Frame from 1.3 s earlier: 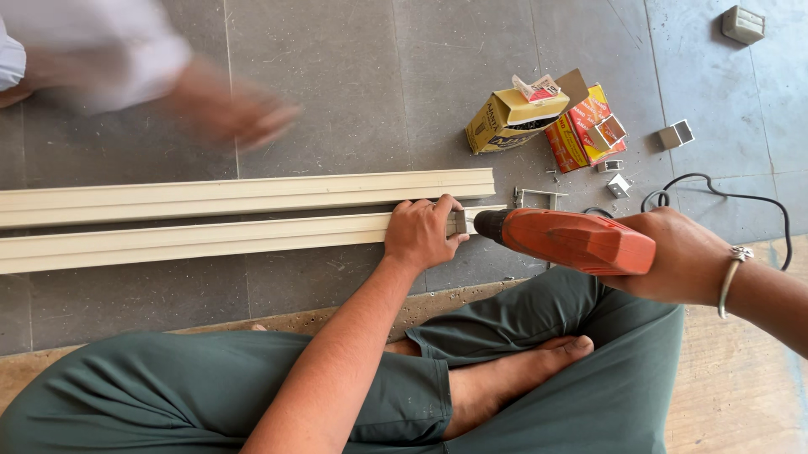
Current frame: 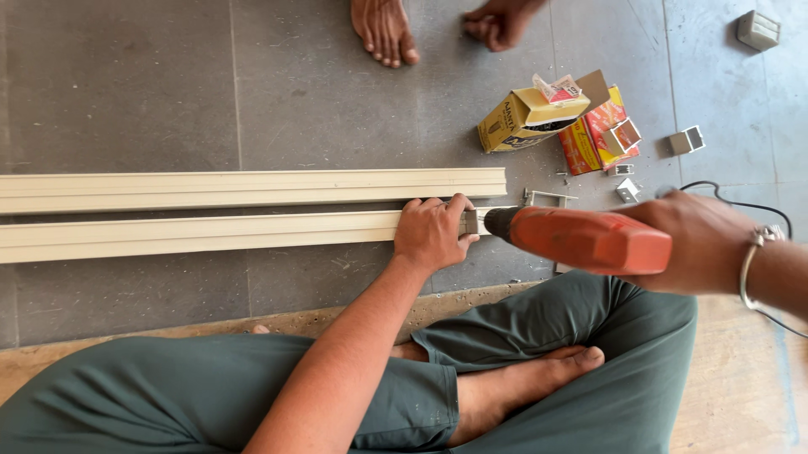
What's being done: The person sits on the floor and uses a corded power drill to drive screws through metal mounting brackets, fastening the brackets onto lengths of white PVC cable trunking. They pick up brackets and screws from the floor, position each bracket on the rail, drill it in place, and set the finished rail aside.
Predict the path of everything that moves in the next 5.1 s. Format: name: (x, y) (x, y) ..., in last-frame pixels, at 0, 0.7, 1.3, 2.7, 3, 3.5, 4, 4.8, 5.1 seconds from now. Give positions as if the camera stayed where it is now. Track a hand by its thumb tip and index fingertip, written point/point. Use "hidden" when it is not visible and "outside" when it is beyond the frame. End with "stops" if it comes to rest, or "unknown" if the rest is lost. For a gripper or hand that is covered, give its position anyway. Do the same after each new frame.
orange power drill: (581, 240) (610, 309) (631, 358) stops
white PVC trunking rail: (252, 232) (273, 231) (268, 234) (271, 233) (277, 231) (306, 231) (278, 230) (236, 244) (230, 283)
metal angle bracket: (472, 222) (469, 221) (464, 225) (464, 224) (466, 224) (462, 226) (465, 224) (466, 239) (417, 283)
rectangular metal frame piece: (547, 199) (547, 199) (547, 199) (495, 222) (497, 222) (494, 222) (494, 222) (527, 203) (527, 221)
left hand: (475, 240)/(464, 209) (471, 243)/(463, 207) (437, 245)/(431, 201) (462, 247)/(451, 205) (461, 241)/(455, 205) (453, 246)/(453, 210) (458, 241)/(456, 206) (414, 257)/(417, 217) (369, 304)/(372, 258)
right hand: (626, 273)/(616, 244) (654, 345)/(634, 288) (678, 382)/(670, 361) (504, 240)/(494, 196) (506, 243)/(501, 207) (537, 229)/(532, 201) (514, 248)/(500, 202) (515, 211)/(517, 177) (509, 204)/(511, 184)

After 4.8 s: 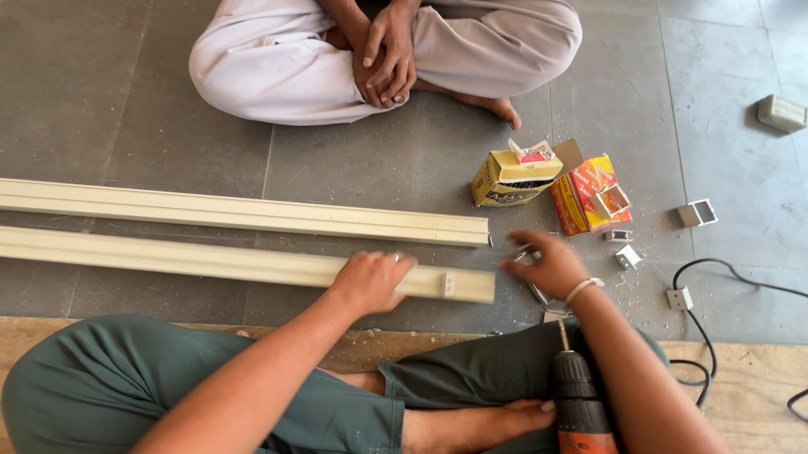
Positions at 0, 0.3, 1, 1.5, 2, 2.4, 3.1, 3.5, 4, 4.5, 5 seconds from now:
white PVC trunking rail: (246, 264) (235, 295) (245, 300) stops
white PVC trunking rail: (245, 213) (245, 213) (297, 225) (283, 232) (285, 205) stops
metal angle bracket: (449, 285) (394, 319) (383, 321) stops
metal angle bracket: (563, 304) (563, 304) (563, 304) (556, 299) (510, 245) (457, 247) (442, 247) stops
rectangular metal frame piece: (526, 262) (530, 278) stops
small screw: (491, 240) (491, 240) (491, 240) (491, 240) (491, 240) (491, 240) (491, 240) (491, 240) (493, 243) (555, 299) (556, 308)
left hand: (403, 298)/(410, 261) (350, 334)/(361, 293) (382, 251)/(374, 213) (382, 266)/(376, 227) (438, 271)/(429, 230) (462, 271)/(450, 238) (445, 270)/(444, 238) stops
right hand: (503, 265)/(509, 235) (496, 258)/(503, 240) (636, 189)/(651, 185) (546, 308)/(571, 299) (524, 259)/(510, 230) (464, 265)/(455, 240) (545, 197)/(535, 182) (528, 196)/(520, 188) (488, 239)/(487, 232) (565, 298)/(561, 295) (563, 310)/(556, 304)

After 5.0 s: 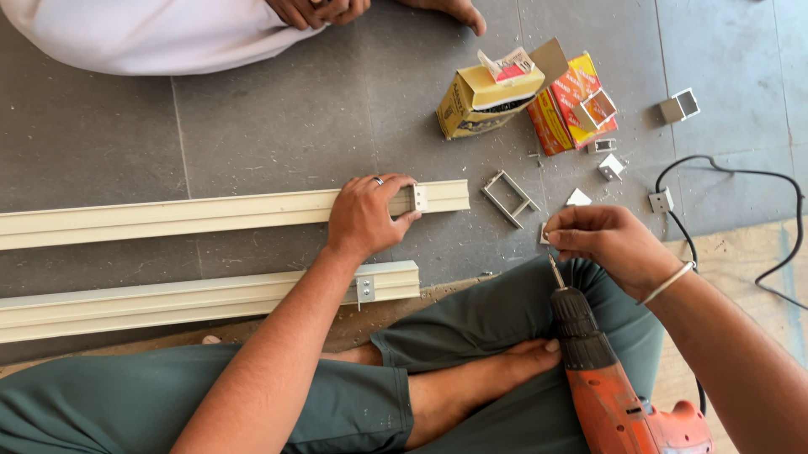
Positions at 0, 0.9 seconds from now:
small screw: (545, 236) (552, 252)

